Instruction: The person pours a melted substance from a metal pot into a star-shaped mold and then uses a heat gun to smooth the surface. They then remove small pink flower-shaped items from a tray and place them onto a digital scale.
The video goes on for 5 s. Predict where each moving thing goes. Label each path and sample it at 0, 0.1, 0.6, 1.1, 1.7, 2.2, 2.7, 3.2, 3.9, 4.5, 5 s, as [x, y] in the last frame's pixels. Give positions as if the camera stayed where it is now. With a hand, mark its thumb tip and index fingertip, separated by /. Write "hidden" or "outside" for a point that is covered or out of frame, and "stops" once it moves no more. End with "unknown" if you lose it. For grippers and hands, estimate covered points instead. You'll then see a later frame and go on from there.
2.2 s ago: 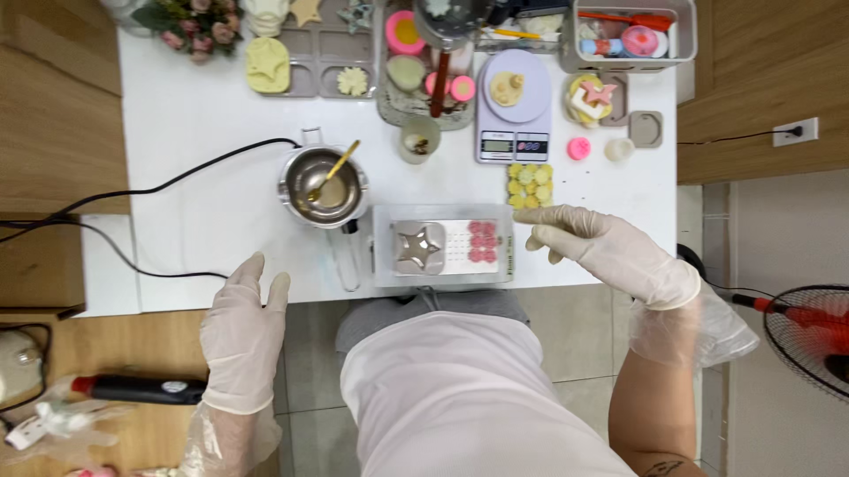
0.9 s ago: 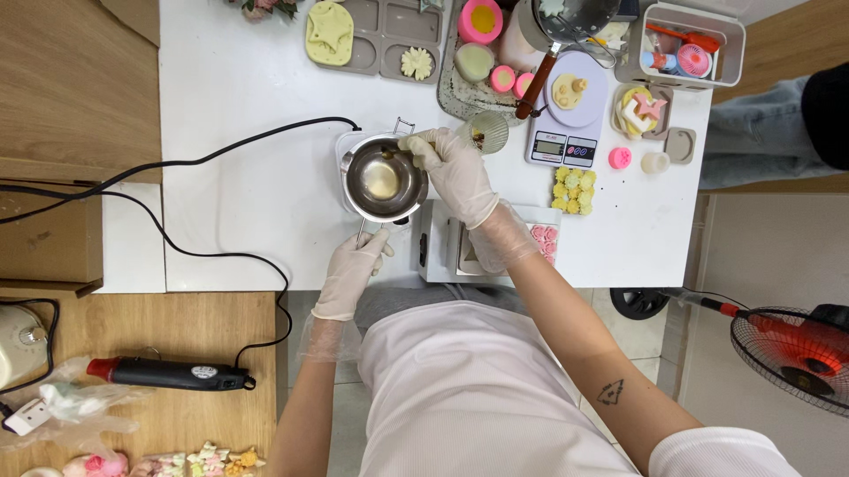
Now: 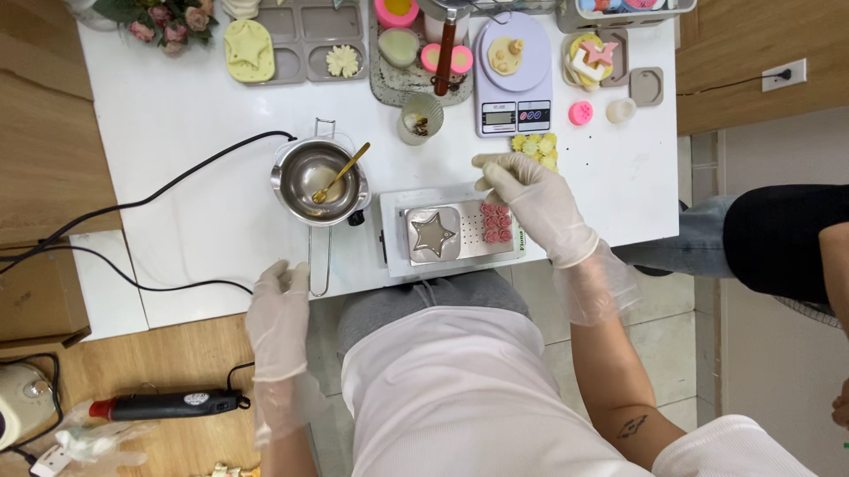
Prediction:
gray star-shaped mold: [431, 235] [431, 235] [431, 235] [431, 235] [431, 235] [431, 235] [431, 235] [388, 258] stops
left hand: [300, 269]/[280, 267] [292, 266]/[264, 261] [336, 242]/[308, 228] [392, 264]/[354, 265] [395, 287]/[354, 293] [345, 276]/[328, 264] [335, 270]/[338, 251] [351, 256]/[357, 242] [346, 249]/[354, 240] [353, 250]/[353, 246] [355, 254]/[358, 251]
right hand: [487, 169]/[474, 167] [484, 190]/[472, 189] [610, 268]/[586, 267] [656, 184]/[638, 187] [679, 160]/[652, 166] [457, 230]/[442, 225] [403, 209]/[400, 202] [415, 220]/[407, 208] [414, 227]/[408, 218] [406, 229]/[404, 227] [406, 228]/[406, 229]

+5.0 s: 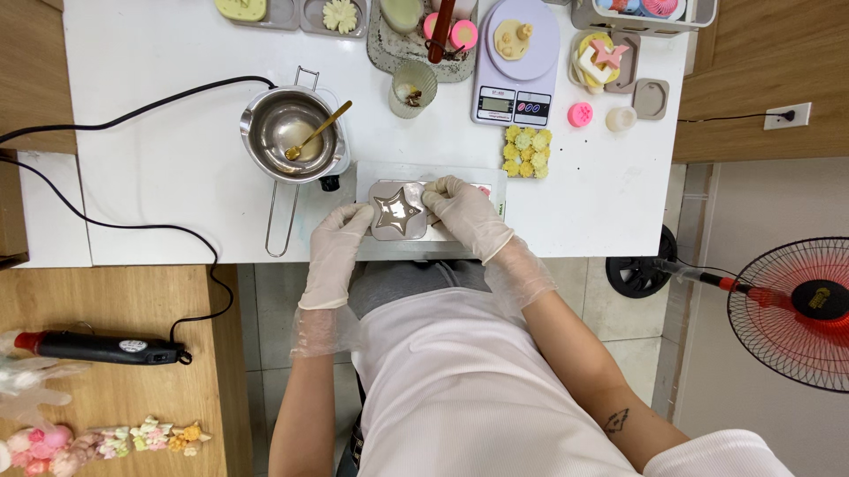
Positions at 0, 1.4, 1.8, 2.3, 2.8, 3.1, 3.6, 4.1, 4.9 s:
gray star-shaped mold: [397, 211] [410, 186] [457, 155] [540, 134] [609, 147] [626, 156] [612, 169] [602, 168] [609, 174]
left hand: [370, 210]/[373, 209] [380, 188]/[379, 191] [425, 153]/[421, 162] [498, 129]/[492, 136] [567, 137]/[555, 144] [584, 146]/[572, 152] [578, 161]/[568, 163] [571, 162]/[562, 160] [584, 127]/[570, 131]
right hand: [423, 194]/[423, 198] [437, 168]/[436, 177] [480, 141]/[475, 149] [553, 130]/[546, 139] [613, 151]/[603, 159] [627, 166]/[614, 173] [610, 182]/[599, 188] [594, 183]/[584, 188] [621, 128]/[624, 138]

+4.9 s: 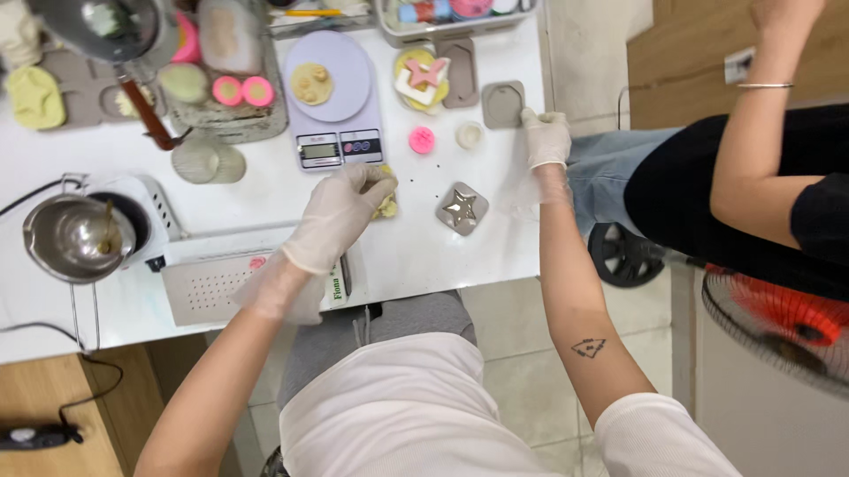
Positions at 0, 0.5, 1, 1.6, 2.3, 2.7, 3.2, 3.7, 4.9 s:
steel melting pot with wire handle: [76, 238] [76, 238] [76, 238] [152, 263] [133, 313] [170, 314] [179, 316] [172, 320] [162, 328]
gold spoon: [107, 225] [107, 225] [107, 225] [107, 225] [200, 259] [221, 262] [238, 246] [227, 258] [240, 222]
gray mold with octagonal cavity: [503, 105] [520, 97] [236, 314] [179, 367] stops
left hand: [390, 185]/[387, 186] [1, 382]/[18, 368] [86, 327]/[80, 317] [167, 321]/[195, 334] [168, 389]/[180, 397] [206, 380]/[202, 396] [215, 377]/[209, 407] [211, 381]/[206, 410] [212, 389]/[209, 418]
right hand: [526, 113]/[539, 119] [540, 88]/[540, 93] [302, 294]/[316, 279] [272, 338]/[303, 318] [163, 271]/[182, 264] [182, 269]/[195, 262] [208, 267]/[212, 258] [202, 300]/[195, 288] [209, 256]/[207, 252]

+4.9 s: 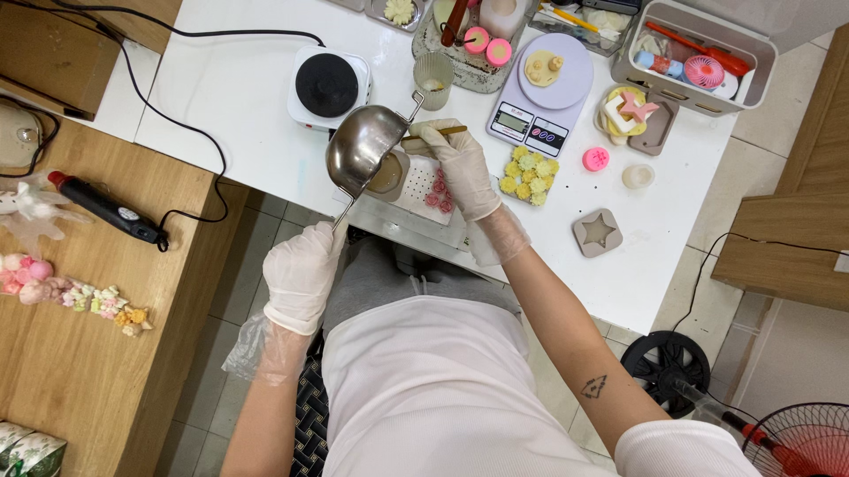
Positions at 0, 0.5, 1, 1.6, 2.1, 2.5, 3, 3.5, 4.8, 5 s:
gold spoon: [424, 135] [422, 146] [422, 135] [409, 147] [394, 160] [401, 153] [417, 127] [415, 130] [428, 137] [421, 123]
right hand: [427, 128]/[418, 128] [425, 134]/[415, 139] [425, 128]/[413, 130] [414, 139]/[406, 138] [390, 159]/[382, 153] [406, 145]/[396, 145] [421, 122]/[407, 128] [418, 126]/[406, 130] [437, 124]/[422, 131] [430, 109]/[411, 111]

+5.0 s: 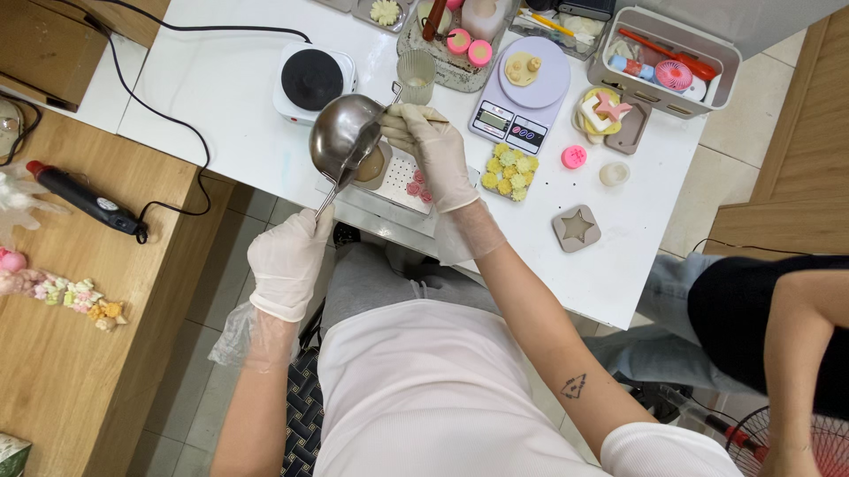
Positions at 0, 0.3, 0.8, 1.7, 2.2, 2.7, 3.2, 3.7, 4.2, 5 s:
steel melting pot with wire handle: [348, 138] [343, 131] [340, 131] [353, 130] [346, 122] [336, 120] [284, 112] [286, 96] [295, 64] [318, 75]
gold spoon: [402, 119] [396, 109] [397, 121] [408, 119] [410, 133] [410, 132] [411, 112] [366, 81] [315, 79] [321, 103]
left hand: [332, 211]/[313, 229] [335, 207]/[324, 219] [323, 206]/[304, 225] [324, 204]/[304, 224] [322, 197]/[300, 219] [320, 195]/[301, 213] [291, 186]/[292, 215] [279, 165]/[274, 196] [296, 121]/[300, 147] [289, 158]/[285, 160]
right hand: [410, 106]/[393, 108] [401, 95]/[384, 92] [394, 111]/[380, 119] [412, 113]/[400, 119] [417, 120]/[404, 131] [419, 120]/[404, 130] [422, 95]/[400, 101] [380, 58]/[360, 72] [322, 83]/[320, 90] [307, 118]/[325, 102]

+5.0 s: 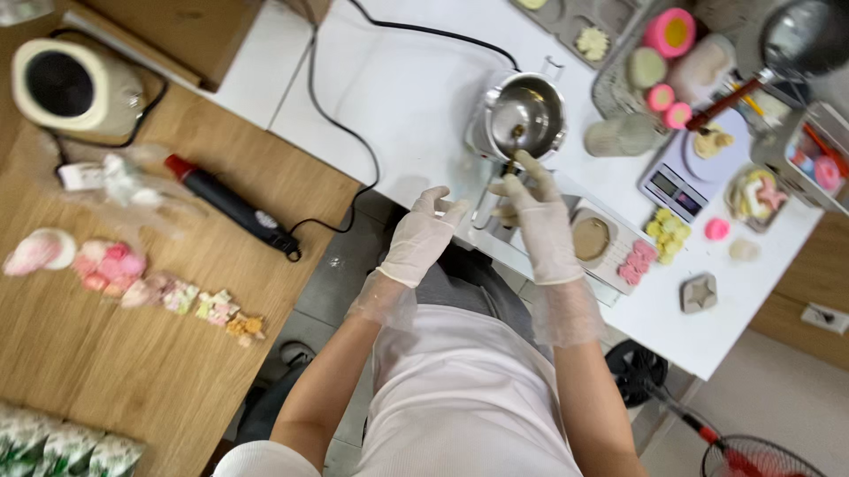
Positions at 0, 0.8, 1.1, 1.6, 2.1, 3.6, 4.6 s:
steel melting pot with wire handle: [524, 117] [524, 117] [524, 117] [524, 117] [524, 117] [537, 150] [539, 152]
black heat gun with red nozzle: [232, 205] [233, 176] [344, 175] [498, 241] [568, 292] [545, 281] [567, 275]
left hand: [458, 203]/[440, 192] [272, 176]/[244, 189] [399, 190]/[351, 186] [466, 172]/[464, 165] [492, 222]/[494, 228] [481, 173]/[468, 168] [477, 178]/[460, 168]
right hand: [510, 186]/[520, 159] [341, 273]/[354, 197] [372, 294]/[380, 208] [489, 339]/[485, 274] [558, 353]/[542, 319] [539, 319]/[536, 302] [554, 326]/[573, 293]

